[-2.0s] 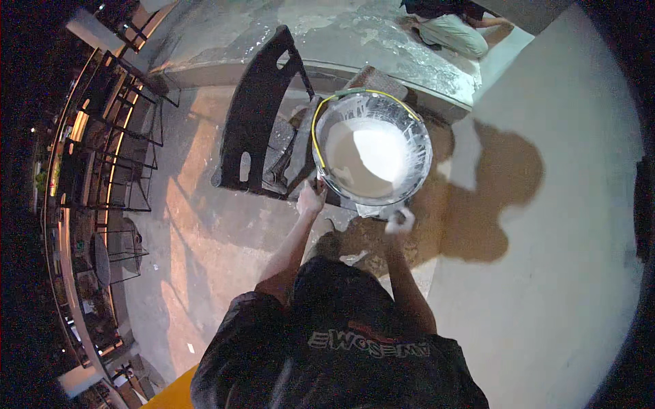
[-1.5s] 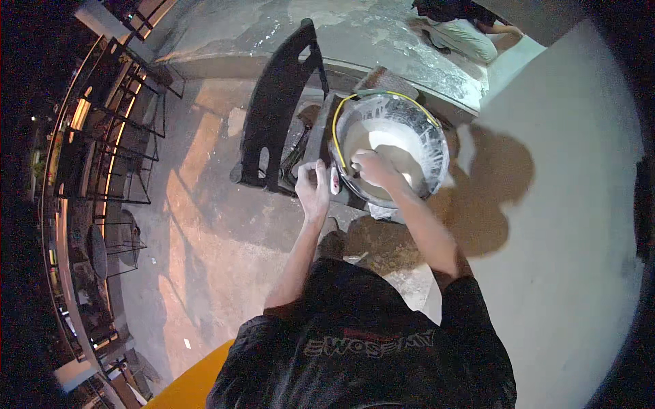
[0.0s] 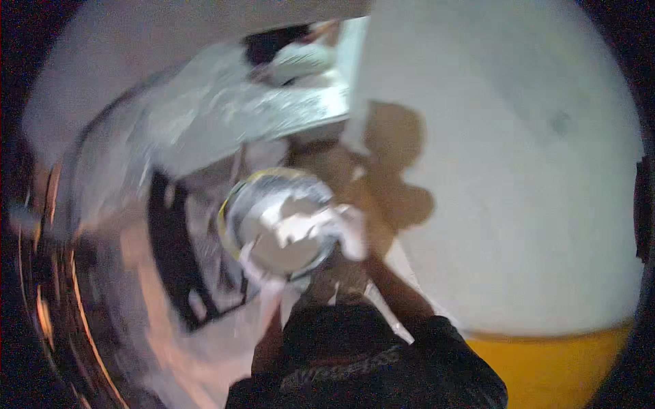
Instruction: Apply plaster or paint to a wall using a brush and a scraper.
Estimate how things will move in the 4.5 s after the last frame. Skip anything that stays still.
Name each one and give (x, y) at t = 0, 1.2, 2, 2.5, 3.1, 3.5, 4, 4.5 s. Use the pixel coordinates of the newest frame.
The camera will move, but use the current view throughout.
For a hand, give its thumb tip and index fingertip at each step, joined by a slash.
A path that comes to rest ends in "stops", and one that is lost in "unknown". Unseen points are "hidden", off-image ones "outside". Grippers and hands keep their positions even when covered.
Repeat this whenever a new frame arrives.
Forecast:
paintbrush with pale handle: (305, 223) (591, 129) (578, 130) (556, 138) (584, 115) (569, 118) (581, 99) (547, 126)
left hand: (279, 251)/(257, 235) (451, 217)/(453, 206) (433, 228)/(431, 213) (433, 219)/(430, 208) (458, 217)/(464, 187) (468, 225)/(470, 193) unknown
right hand: (332, 213)/(329, 218) (599, 145)/(598, 144) (579, 132)/(580, 126) (549, 147)/(552, 136) (598, 125)/(596, 127) (561, 134)/(562, 124) (581, 106)/(581, 102) (547, 130)/(550, 127)

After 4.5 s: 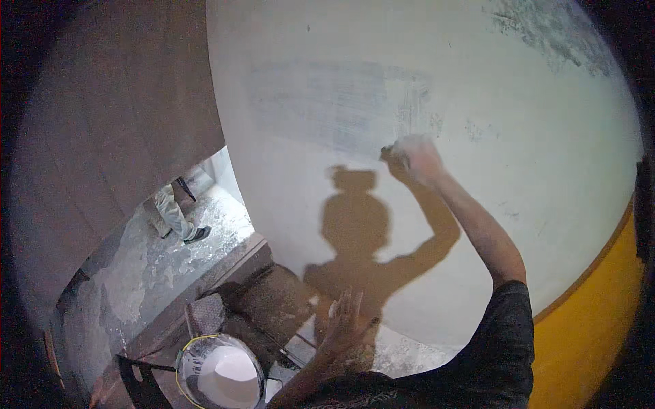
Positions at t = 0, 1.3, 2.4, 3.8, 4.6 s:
paintbrush with pale handle: (397, 152) (403, 101) (380, 88) (428, 96) (424, 64)
left hand: (377, 320)/(359, 292) (346, 319)/(326, 297) (341, 322)/(327, 302) (351, 333)/(332, 310) (366, 326)/(349, 304)
right hand: (400, 155)/(401, 150) (379, 114)/(379, 98) (363, 94)/(365, 85) (424, 119)/(424, 104) (425, 73)/(421, 68)

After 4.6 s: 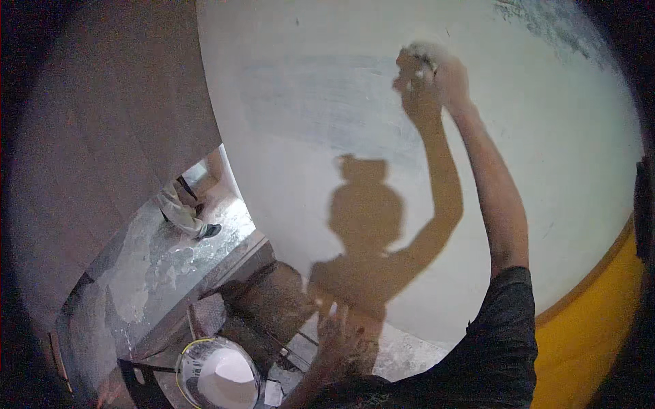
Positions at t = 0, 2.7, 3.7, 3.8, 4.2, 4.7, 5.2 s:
paintbrush with pale handle: (422, 56) (404, 165) (343, 195) (312, 233) (262, 347) (233, 360) (222, 357)
left hand: (363, 333)/(346, 309) (360, 330)/(345, 308) (323, 345)/(312, 326) (313, 363)/(299, 342) (243, 408)/(235, 396) outside outside
right hand: (423, 67)/(418, 61) (395, 192)/(394, 188) (341, 209)/(338, 203) (325, 230)/(319, 229) (285, 340)/(283, 342) (220, 359)/(223, 352) (217, 350)/(218, 344)

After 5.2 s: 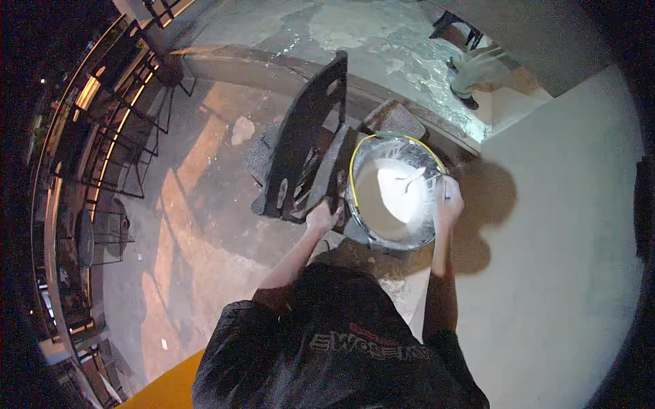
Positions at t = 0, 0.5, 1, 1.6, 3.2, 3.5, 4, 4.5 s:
metal scraper with white and red handle: hidden hidden (432, 258) (510, 358) (548, 355) (551, 360) (545, 370) (533, 389)
left hand: (341, 208)/(329, 202) (344, 217)/(331, 201) (334, 211)/(319, 211) (486, 360)/(491, 354) (543, 360)/(552, 361) (550, 360)/(554, 357) (545, 369)/(546, 368) (548, 380)/(552, 385)
right hand: (441, 183)/(444, 180) (451, 267)/(443, 267) (439, 270)/(436, 265) (499, 366)/(499, 347) (542, 355)/(541, 358) (543, 358)/(541, 365) (529, 384)/(530, 388) (517, 397)/(520, 390)

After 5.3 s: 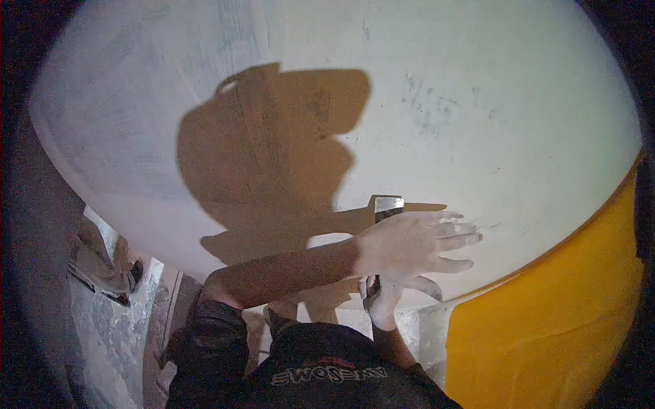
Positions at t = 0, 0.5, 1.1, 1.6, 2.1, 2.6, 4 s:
metal scraper with white and red handle: (387, 223) (390, 216) (385, 212) (384, 210) (388, 210) (388, 206) (402, 212)
left hand: (439, 292)/(465, 265) (435, 295)/(469, 260) (426, 295)/(466, 261) (423, 294)/(467, 261) (426, 297)/(473, 263) (432, 300)/(481, 262) (442, 305)/(487, 269)
right hand: (373, 270)/(374, 272) (379, 267)/(369, 275) (376, 268)/(369, 272) (377, 270)/(369, 273) (377, 274)/(378, 271) (377, 270)/(376, 268) (380, 279)/(399, 270)

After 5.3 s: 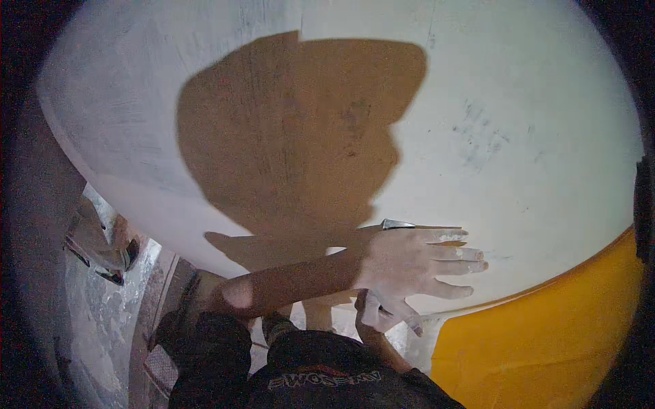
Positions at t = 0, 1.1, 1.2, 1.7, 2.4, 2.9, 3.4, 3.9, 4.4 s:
metal scraper with white and red handle: (394, 229) (405, 211) (409, 203) (448, 149) (391, 273) (376, 271) (379, 266) stops
left hand: (417, 330)/(469, 294) (456, 314)/(499, 278) (461, 311)/(504, 275) (496, 310)/(540, 267) (374, 278)/(369, 264) (369, 264)/(365, 260) (372, 253)/(368, 266) (372, 252)/(365, 268) (372, 252)/(362, 268)
right hand: (376, 293)/(376, 292) (384, 271)/(385, 266) (384, 261)/(386, 255) (416, 266)/(419, 258) (380, 293)/(386, 281) (373, 298)/(364, 290) (371, 293)/(362, 291) stops

